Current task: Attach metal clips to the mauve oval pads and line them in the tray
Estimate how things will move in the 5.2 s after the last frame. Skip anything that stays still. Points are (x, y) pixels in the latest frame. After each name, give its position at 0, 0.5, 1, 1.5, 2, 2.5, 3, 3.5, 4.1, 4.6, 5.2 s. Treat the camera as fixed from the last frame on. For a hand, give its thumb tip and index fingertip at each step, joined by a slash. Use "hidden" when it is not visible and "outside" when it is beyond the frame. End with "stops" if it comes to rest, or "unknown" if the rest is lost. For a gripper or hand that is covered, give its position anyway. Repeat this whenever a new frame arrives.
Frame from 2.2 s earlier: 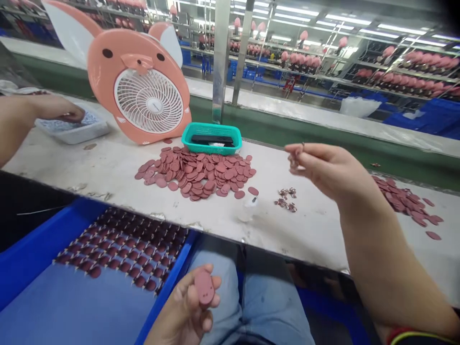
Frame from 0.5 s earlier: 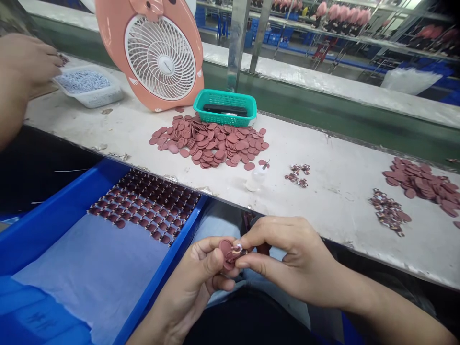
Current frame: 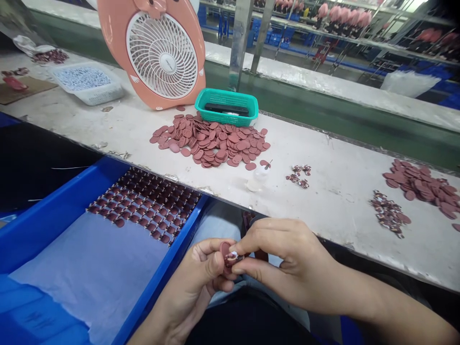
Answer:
mauve oval pad: (226, 253) (223, 250) (223, 248) (223, 245) (217, 239) (212, 240) (209, 215) (150, 221) (117, 230) (120, 227) (128, 221)
small metal clip: (233, 256) (229, 257) (228, 253) (227, 246) (224, 241) (219, 239) (206, 228) (145, 230) hidden hidden hidden
clear glue bottle with needle tip: (257, 180) (257, 180) (257, 180) (257, 180) (257, 180) (257, 180) (257, 180) (257, 180) (257, 180) (257, 180) (266, 182)
left hand: (224, 251)/(234, 251) (221, 251)/(229, 250) (223, 247)/(229, 247) (223, 244)/(231, 245) (212, 238)/(224, 235) (205, 235)/(216, 236) (197, 235)/(196, 229) (145, 226)/(144, 229) (127, 228)/(121, 228) (127, 209)/(116, 206) (205, 166)/(213, 160)
right hand: (236, 266)/(234, 262) (231, 264)/(229, 262) (229, 259)/(227, 260) (229, 254)/(226, 255) (226, 264)/(221, 232) (224, 251)/(215, 239) (215, 234)/(210, 225) (188, 270)/(183, 265) (222, 245)/(212, 243) (254, 214)/(252, 202) (256, 186)/(261, 176)

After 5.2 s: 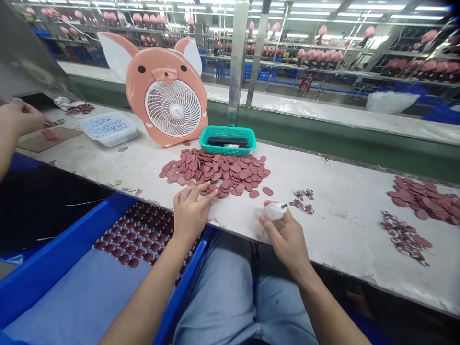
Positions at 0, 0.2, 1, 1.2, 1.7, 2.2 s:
clear glue bottle with needle tip: (272, 212) (268, 233) (302, 279) (317, 309) (302, 307) (310, 310)
mauve oval pad: hidden hidden (216, 268) (225, 273) stops
left hand: (212, 198)/(220, 192) (234, 238)/(243, 238) (208, 269)/(216, 253) (217, 275)/(223, 255) (220, 283)/(225, 260) (218, 283)/(222, 259)
right hand: (262, 217)/(267, 206) (258, 231)/(254, 230) (289, 286)/(288, 259) outside/(302, 278) (301, 335)/(288, 276) (313, 332)/(292, 276)

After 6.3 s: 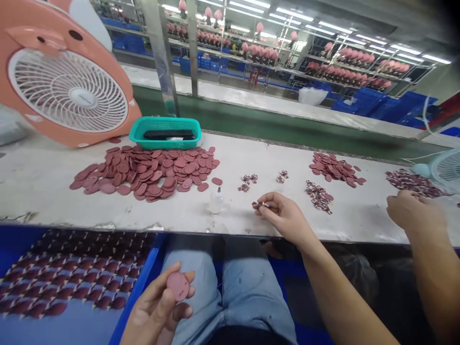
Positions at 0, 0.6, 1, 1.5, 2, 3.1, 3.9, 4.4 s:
mauve oval pad: (178, 287) (184, 307) (184, 305) (181, 304) (179, 303) (159, 317) (121, 291) (31, 337)
small metal clip: (257, 205) (203, 291) (198, 298) (193, 308) (192, 308) (175, 305) (129, 300) hidden
left hand: (182, 282)/(179, 266) (186, 298)/(194, 283) (186, 302)/(194, 286) (183, 297)/(193, 286) (184, 294)/(193, 285) (163, 305)/(180, 288) (138, 299)/(135, 307) (56, 323)/(50, 330)
right hand: (257, 206)/(254, 202) (204, 301)/(196, 294) (204, 305)/(192, 303) (199, 309)/(186, 311) (197, 307)/(188, 313) (183, 317)/(169, 301) (142, 306)/(133, 301) (171, 308)/(159, 311)

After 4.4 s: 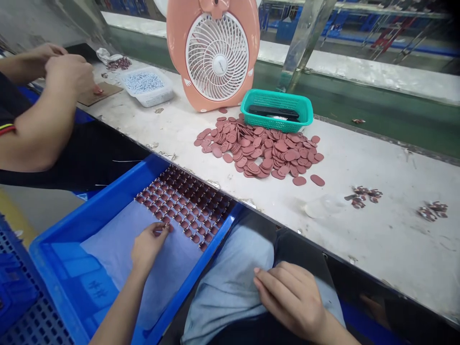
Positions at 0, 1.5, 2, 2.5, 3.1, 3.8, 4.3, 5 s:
clear glue bottle with needle tip: (323, 207) (338, 218) (314, 279) (380, 304) outside outside outside (341, 211)
mauve oval pad: (162, 228) hidden (179, 226) stops
mauve oval pad: hidden hidden (291, 306) (266, 268) (281, 277) (282, 279) (282, 280) hidden
left hand: (168, 226)/(164, 227) (250, 172)/(252, 174) (287, 294)/(286, 305) (264, 267)/(264, 252) (285, 281)/(277, 259) stops
right hand: (260, 279)/(253, 276) (322, 221)/(327, 203) (290, 298)/(289, 262) (354, 309)/(357, 273) outside/(365, 306) outside/(369, 304) outside/(371, 299) (327, 216)/(329, 189)

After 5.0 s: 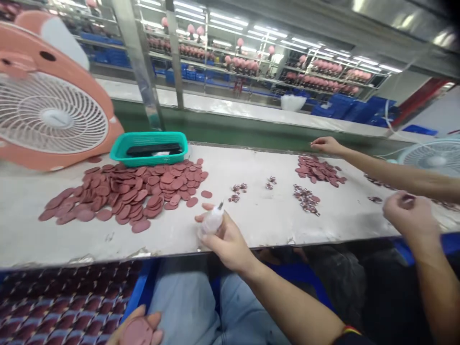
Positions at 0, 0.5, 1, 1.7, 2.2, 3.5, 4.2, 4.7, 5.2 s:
mauve oval pad: hidden hidden (158, 332) (172, 339) (169, 338) (156, 335) (138, 331) outside outside
small metal clip: hidden hidden (235, 212) (176, 334) outside (163, 335) (143, 338) outside hidden
right hand: (201, 234)/(202, 209) (245, 189)/(238, 190) (232, 215)/(232, 214) (178, 343)/(170, 341) outside outside/(141, 330) (145, 344)/outside outside outside

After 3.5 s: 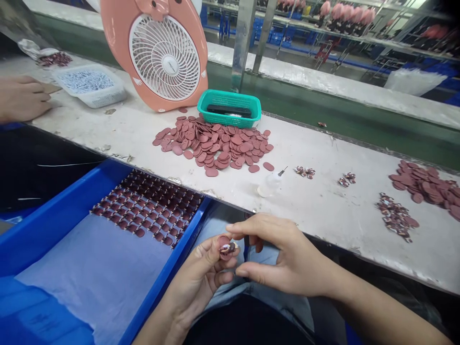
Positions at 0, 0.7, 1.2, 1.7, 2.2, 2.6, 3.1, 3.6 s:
clear glue bottle with needle tip: (270, 186) (270, 186) (270, 186) (270, 186) (270, 186) (270, 186) (268, 186) (255, 211)
mauve oval pad: (224, 245) (215, 236) (177, 234) (134, 241) (138, 239) hidden hidden hidden
small metal clip: (229, 248) (218, 241) (168, 240) hidden hidden hidden hidden hidden
mauve oval pad: hidden hidden hidden (210, 173) (210, 173) (210, 173) (212, 171) (230, 226)
left hand: (224, 242)/(227, 243) (198, 235)/(217, 229) (177, 239)/(174, 241) (142, 239)/(138, 242) (146, 238)/(141, 240) (155, 243)/(154, 246) (215, 195)/(212, 175) (225, 225)/(223, 219)
right hand: (236, 271)/(225, 235) (224, 245)/(214, 239) (180, 256)/(177, 249) (206, 270)/(203, 269) (217, 259)/(211, 255) (263, 224)/(259, 220) (256, 191)/(267, 180) (234, 220)/(242, 210)

